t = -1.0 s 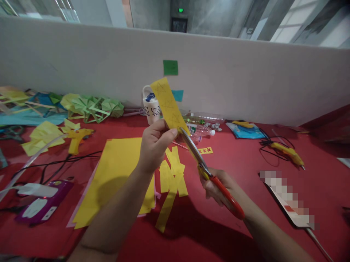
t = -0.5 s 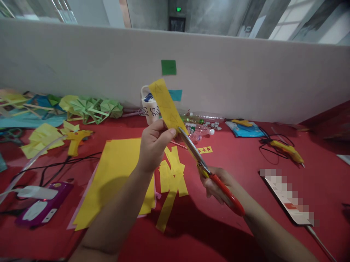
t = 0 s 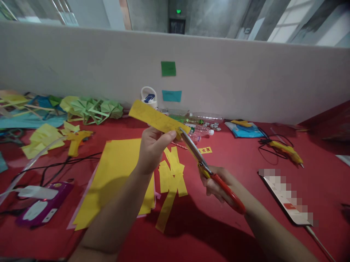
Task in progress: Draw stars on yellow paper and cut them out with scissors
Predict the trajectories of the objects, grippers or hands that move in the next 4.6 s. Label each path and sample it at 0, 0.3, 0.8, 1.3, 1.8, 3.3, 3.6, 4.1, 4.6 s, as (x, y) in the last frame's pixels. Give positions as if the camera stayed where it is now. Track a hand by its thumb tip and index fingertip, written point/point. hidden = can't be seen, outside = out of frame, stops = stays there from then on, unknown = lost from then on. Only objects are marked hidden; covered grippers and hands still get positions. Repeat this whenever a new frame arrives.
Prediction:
yellow paper strip with drawn stars: (159, 121) (159, 133) (161, 134) (161, 133) (157, 121) (181, 108) (182, 108) (186, 105) (194, 108)

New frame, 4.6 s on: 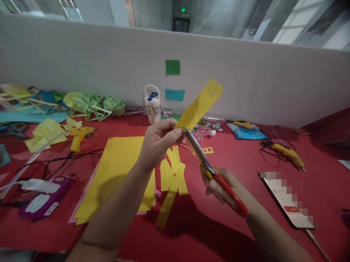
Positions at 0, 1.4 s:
yellow paper strip with drawn stars: (199, 107) (198, 117)
left hand: (181, 131)/(182, 138) (178, 134)/(174, 143)

